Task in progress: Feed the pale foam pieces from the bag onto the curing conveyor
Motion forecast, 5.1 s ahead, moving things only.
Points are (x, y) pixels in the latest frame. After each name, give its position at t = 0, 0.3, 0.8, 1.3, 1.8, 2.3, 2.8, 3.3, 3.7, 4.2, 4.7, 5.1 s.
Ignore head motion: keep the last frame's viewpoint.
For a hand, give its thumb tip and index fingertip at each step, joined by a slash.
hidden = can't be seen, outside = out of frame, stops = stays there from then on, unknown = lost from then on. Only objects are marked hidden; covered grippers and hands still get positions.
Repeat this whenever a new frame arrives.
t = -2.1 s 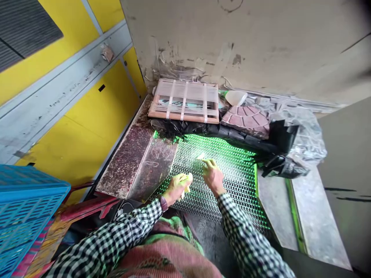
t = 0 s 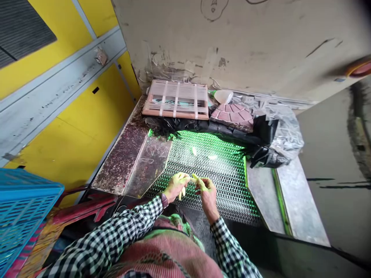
bunch of pale foam pieces: (182, 188) (181, 182) (180, 182) (179, 179) (186, 184) (182, 180) (180, 182) (172, 183) (163, 188) (176, 176) (180, 177) (183, 167)
pale foam piece: (195, 178) (200, 179) (207, 170) (207, 170) (207, 170) hidden hidden hidden hidden hidden hidden hidden
pale foam piece: hidden (190, 180) (191, 171) (191, 171) (191, 171) hidden hidden hidden hidden hidden hidden hidden
pale foam piece: hidden hidden hidden (190, 187) (195, 188) (204, 184) (206, 167) (198, 150) hidden hidden hidden hidden
pale foam piece: hidden hidden hidden hidden hidden (190, 180) (192, 166) hidden hidden hidden hidden hidden
left hand: (192, 177)/(189, 180) (191, 181)/(191, 183) (186, 172)/(185, 175) (186, 171)/(183, 178) (193, 186)/(194, 183) (188, 181)/(188, 183) (185, 168)/(181, 172) (175, 166)/(173, 169) (165, 170)/(164, 174) (178, 162)/(175, 169) (177, 162)/(176, 168) (187, 172)/(187, 167)
right hand: (199, 178)/(198, 182) (204, 184)/(203, 186) (183, 191)/(181, 191) (187, 189)/(185, 189) (199, 186)/(200, 188) (212, 185)/(211, 185) (184, 188)/(184, 192) (199, 155)/(195, 150) (194, 150)/(193, 150) (181, 182)/(180, 181) (200, 181)/(202, 183) (205, 183)/(206, 184)

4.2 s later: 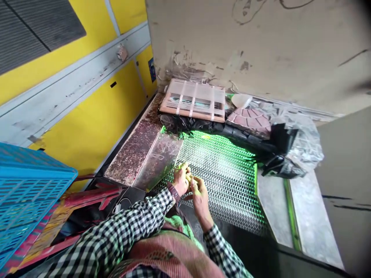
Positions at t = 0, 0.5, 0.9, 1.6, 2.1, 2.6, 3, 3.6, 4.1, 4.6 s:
bunch of pale foam pieces: (187, 175) (190, 176) (193, 166) (199, 149) (205, 171) (198, 176) (192, 180) (196, 186) hidden hidden
pale foam piece: hidden (208, 178) (212, 182) (217, 191) (222, 196) (214, 184) (212, 191) (219, 177) stops
pale foam piece: hidden hidden (200, 163) (205, 142) (208, 141) hidden hidden hidden hidden hidden
pale foam piece: hidden hidden hidden (207, 153) (228, 150) (228, 150) hidden hidden hidden hidden
pale foam piece: hidden hidden hidden hidden hidden hidden (202, 185) (200, 165) stops
pale foam piece: hidden hidden hidden hidden hidden hidden hidden hidden (193, 180) (195, 169)
pale foam piece: hidden hidden hidden hidden hidden hidden hidden hidden (206, 184) (216, 176)
left hand: (190, 161)/(186, 167) (188, 161)/(187, 166) (196, 172)/(197, 167) (202, 147)/(202, 145) (214, 175)/(211, 177) unknown
right hand: (192, 180)/(190, 179) (211, 182)/(212, 184) (215, 184)/(215, 186) (220, 196)/(219, 198) (224, 202)/(222, 203) (217, 187)/(216, 188) (209, 192)/(206, 191) (201, 191)/(199, 190) (208, 183)/(207, 185) (204, 185)/(202, 184)

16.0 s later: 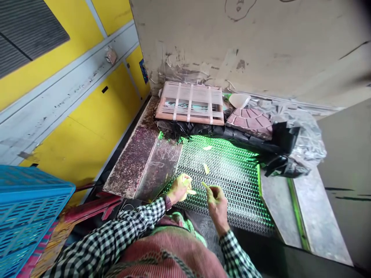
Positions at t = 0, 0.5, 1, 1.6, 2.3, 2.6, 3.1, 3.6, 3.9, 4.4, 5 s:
bunch of pale foam pieces: (187, 188) (188, 184) (191, 198) (190, 197) (188, 193) (193, 200) (191, 194) (187, 191) (190, 193) (187, 191) (185, 187)
pale foam piece: (204, 185) (209, 174) (209, 174) (209, 174) hidden hidden hidden hidden hidden hidden hidden
pale foam piece: hidden (198, 190) (206, 180) (206, 180) (206, 180) hidden hidden hidden hidden hidden hidden
pale foam piece: hidden hidden hidden (202, 195) (206, 167) (206, 167) (206, 167) hidden hidden hidden hidden
pale foam piece: hidden hidden hidden hidden (203, 193) (206, 148) (206, 148) (206, 148) (206, 148) hidden hidden
pale foam piece: hidden hidden hidden hidden hidden hidden hidden (201, 188) (205, 178) stops
pale foam piece: hidden hidden hidden hidden hidden hidden hidden hidden hidden (207, 189) (209, 166)
left hand: (193, 180)/(191, 182) (192, 176)/(192, 179) (199, 188)/(202, 183) (194, 192)/(197, 185) (194, 187)/(195, 188) (198, 197)/(202, 188) (193, 182)/(195, 176) (192, 180)/(192, 173) (193, 182)/(195, 177) (191, 182)/(193, 178) (189, 180)/(190, 177)
right hand: (206, 187)/(206, 191) (202, 191)/(202, 198) (199, 192)/(198, 194) (207, 188)/(207, 193) (209, 189)/(209, 193) unknown

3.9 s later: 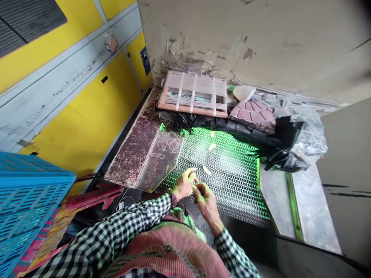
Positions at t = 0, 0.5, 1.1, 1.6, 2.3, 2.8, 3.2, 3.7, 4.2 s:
bunch of pale foam pieces: (191, 184) (189, 182) (186, 178) (190, 179) (183, 175) (187, 184) hidden hidden hidden
pale foam piece: hidden (208, 180) (211, 158) (211, 158) hidden hidden hidden hidden hidden
pale foam piece: hidden hidden (205, 182) (209, 164) (209, 164) hidden hidden hidden hidden
pale foam piece: hidden hidden hidden hidden (192, 166) (195, 150) (195, 150) hidden hidden
pale foam piece: hidden hidden hidden hidden hidden (194, 177) (207, 168) stops
pale foam piece: hidden hidden hidden hidden hidden hidden (189, 185) (198, 181) (204, 173)
left hand: (194, 174)/(197, 169) (192, 173)/(195, 170) (191, 172)/(192, 169) (191, 172)/(192, 169) (183, 165)/(186, 163) (191, 170)/(194, 171) (191, 170)/(195, 172) (200, 178)/(199, 179) (196, 181)/(195, 179)
right hand: (196, 186)/(196, 191) (205, 188)/(204, 187) (206, 181)/(207, 183) (194, 185)/(192, 187) (190, 181)/(189, 176) (196, 180)/(194, 180) (204, 181)/(203, 178) (201, 181)/(198, 181) (213, 179)/(212, 180)

